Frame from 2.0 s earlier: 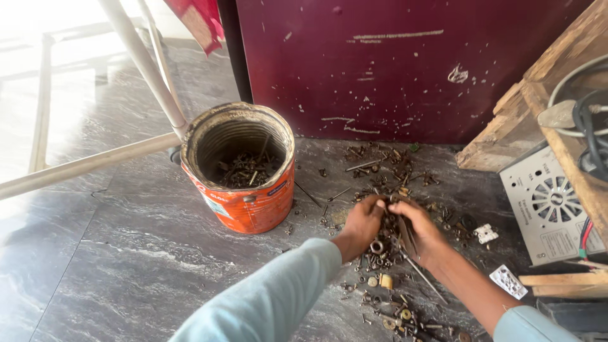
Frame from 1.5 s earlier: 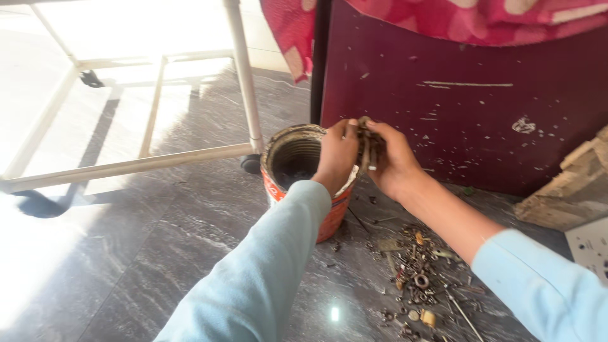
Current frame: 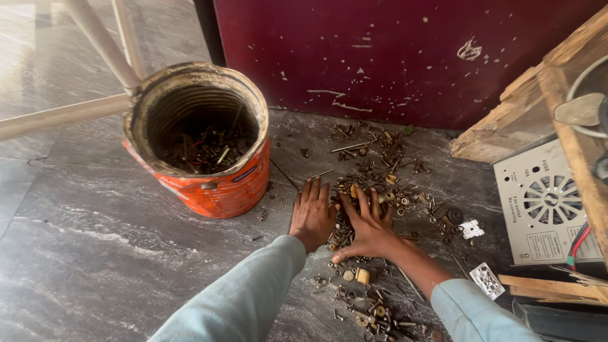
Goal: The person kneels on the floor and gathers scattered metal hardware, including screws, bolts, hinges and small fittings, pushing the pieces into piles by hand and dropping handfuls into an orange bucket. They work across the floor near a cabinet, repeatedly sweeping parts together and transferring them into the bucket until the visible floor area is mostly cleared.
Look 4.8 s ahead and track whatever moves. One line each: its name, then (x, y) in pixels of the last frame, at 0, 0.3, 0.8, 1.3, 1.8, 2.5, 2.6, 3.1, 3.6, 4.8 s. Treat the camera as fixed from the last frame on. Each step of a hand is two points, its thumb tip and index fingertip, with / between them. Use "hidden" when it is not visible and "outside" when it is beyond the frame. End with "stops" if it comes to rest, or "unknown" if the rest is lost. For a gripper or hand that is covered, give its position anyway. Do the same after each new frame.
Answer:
pile of screws, bolts and small fittings: (371, 214) (366, 218) (370, 215) (375, 214) (365, 225) (365, 225) (365, 225) (365, 225) (365, 225) (367, 193)
yellow plastic roller: (363, 276) (363, 276) hidden hidden hidden hidden (223, 149) (223, 131) stops
left hand: (336, 205)/(324, 179) (329, 222)/(323, 206) (341, 237)/(321, 219) (349, 198)/(331, 217) (358, 137)/(348, 145) (209, 16)/(222, 54) (197, 28)/(215, 61) (314, 112)/(300, 116) (321, 187)/(287, 163) (286, 126)/(261, 115)
right hand: (337, 263)/(345, 195) (341, 240)/(350, 219) (339, 256)/(353, 225) (336, 207)/(344, 209) (354, 146)/(347, 156) (212, 59)/(225, 64) (220, 89)/(241, 46) (330, 131)/(362, 107) (389, 175)/(419, 149) (359, 146)/(363, 121)

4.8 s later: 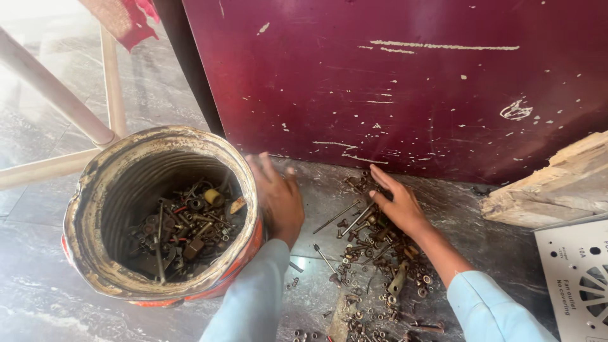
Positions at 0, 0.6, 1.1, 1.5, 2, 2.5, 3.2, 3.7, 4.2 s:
pile of screws, bolts and small fittings: (380, 256) (374, 263) (371, 293) (379, 312) (369, 319) (380, 338) outside outside (379, 329)
small white plastic fitting: (513, 323) (513, 323) (513, 323) (513, 323) (513, 323) (513, 323) (417, 264) (396, 272) (389, 261)
black round disc: (489, 299) (489, 299) (489, 299) (489, 299) (489, 299) (489, 299) (425, 273) (391, 258) (393, 239)
left hand: (288, 171)/(262, 157) (331, 207)/(333, 193) (336, 210)/(338, 195) (349, 249)/(349, 229) (325, 231)/(312, 205) (359, 277)/(346, 244) (375, 277)/(362, 241) (386, 277)/(377, 244) (361, 283)/(351, 248)
right hand: (371, 194)/(375, 164) (362, 197)/(358, 175) (336, 238)/(334, 211) (374, 252)/(370, 228) (377, 233)/(381, 206) (373, 287)/(367, 258) (396, 264)/(398, 239) (401, 288)/(404, 260) (411, 279)/(428, 253)

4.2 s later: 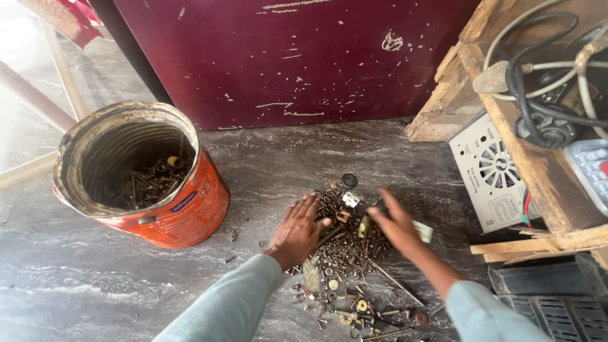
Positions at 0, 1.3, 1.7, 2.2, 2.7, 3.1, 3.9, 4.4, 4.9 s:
pile of screws, bolts and small fittings: (347, 247) (339, 259) (339, 259) (341, 259) (334, 247) stops
white rectangular socket plate: (421, 232) (389, 219) stops
handful of metal hardware: (340, 217) (327, 226) (327, 221) (332, 211) (305, 169) (208, 99) hidden hidden hidden
left hand: (328, 219)/(317, 196) (330, 254)/(309, 205) (323, 237)/(314, 219) (325, 213)/(316, 214) (294, 169)/(295, 175) (189, 91)/(200, 102) (271, 217)/(282, 185) (281, 223)/(241, 211) (318, 234)/(296, 210)
right hand: (369, 207)/(381, 186) (334, 250)/(322, 206) (327, 237)/(325, 205) (332, 219)/(330, 208) (303, 172)/(300, 162) (193, 94)/(189, 74) (266, 143)/(264, 111) (329, 195)/(339, 157) (322, 236)/(308, 199)

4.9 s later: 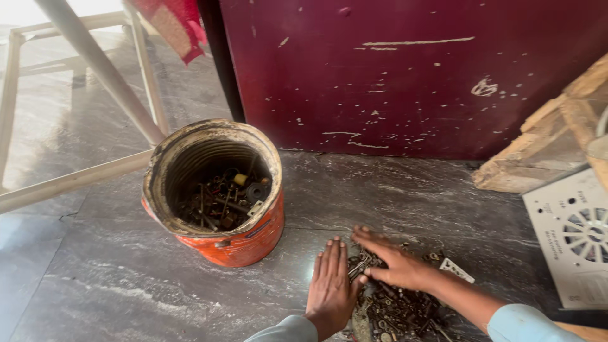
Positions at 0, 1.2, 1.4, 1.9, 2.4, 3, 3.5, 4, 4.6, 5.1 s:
pile of screws, bolts and small fittings: (389, 294) (382, 308) (383, 307) (381, 303) (379, 300) (375, 297) (375, 302) (384, 309) (382, 291) (382, 291)
white rectangular socket plate: (457, 272) (432, 272) (429, 272) (406, 280) (406, 276) (404, 266) hidden hidden hidden hidden
handful of metal hardware: hidden hidden hidden hidden hidden (366, 270) (366, 276) (367, 261) (363, 224) (339, 203)
left hand: (364, 274)/(341, 242) (354, 199)/(347, 193) (362, 228)/(355, 225) (360, 255)/(353, 248) (344, 330)/(333, 251) (347, 337)/(347, 245) (366, 317)/(355, 253) (355, 269)/(351, 253) (348, 235)/(344, 217) (322, 200)/(314, 177)
right hand: (365, 274)/(354, 232) (396, 263)/(393, 240) (418, 263)/(430, 233) (395, 287)/(405, 246) (404, 332)/(415, 245) (381, 340)/(382, 242) (378, 301)/(369, 255) (378, 284)/(370, 250) (366, 248)/(363, 228) (342, 213)/(330, 191)

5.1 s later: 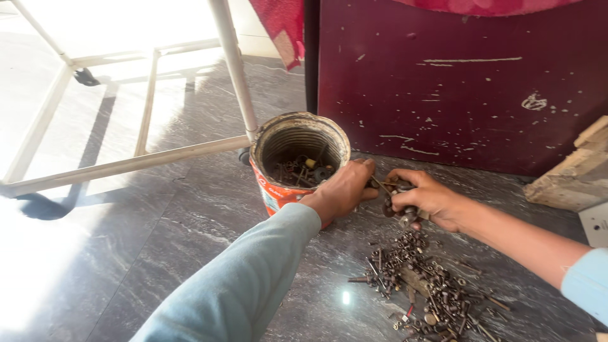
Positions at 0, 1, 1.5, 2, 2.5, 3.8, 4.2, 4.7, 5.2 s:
pile of screws, bolts and small fittings: (423, 285) (423, 285) (423, 285) (423, 285) (423, 285) (423, 285) (425, 299) (424, 296) (424, 305)
handful of metal hardware: (391, 198) (320, 170) hidden hidden hidden hidden hidden hidden hidden
left hand: (376, 194)/(370, 173) (315, 160)/(300, 150) (217, 238)/(197, 229) (223, 292)/(220, 275) (233, 307)/(232, 298) (382, 260)/(365, 236) (388, 267)/(375, 243) (382, 270)/(365, 243) (395, 270)/(383, 247)
right hand: (393, 206)/(383, 188) (305, 143)/(311, 133) (278, 266)/(244, 246) (243, 302)/(217, 276) (273, 338)/(250, 326) (407, 213)/(419, 192) (404, 261)/(389, 246) (434, 282)/(455, 254) (437, 267)/(444, 249)

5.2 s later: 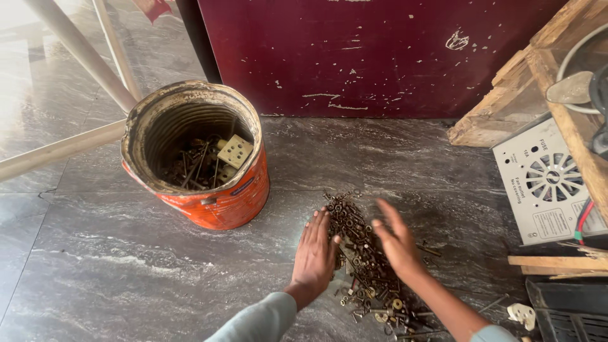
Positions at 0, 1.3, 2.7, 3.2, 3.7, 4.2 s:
pile of screws, bolts and small fittings: (366, 261) (350, 248) (343, 243) (344, 250) (347, 257) (359, 261)
left hand: (336, 234)/(322, 212) (332, 201)/(332, 191) (324, 193)/(327, 187) (334, 223)/(326, 200) (332, 208)/(333, 194) (345, 199)/(350, 187)
right hand: (374, 221)/(379, 200) (352, 205)/(340, 193) (372, 207)/(369, 191) (357, 224)/(358, 205) (351, 216)/(344, 202) (362, 199)/(351, 199)

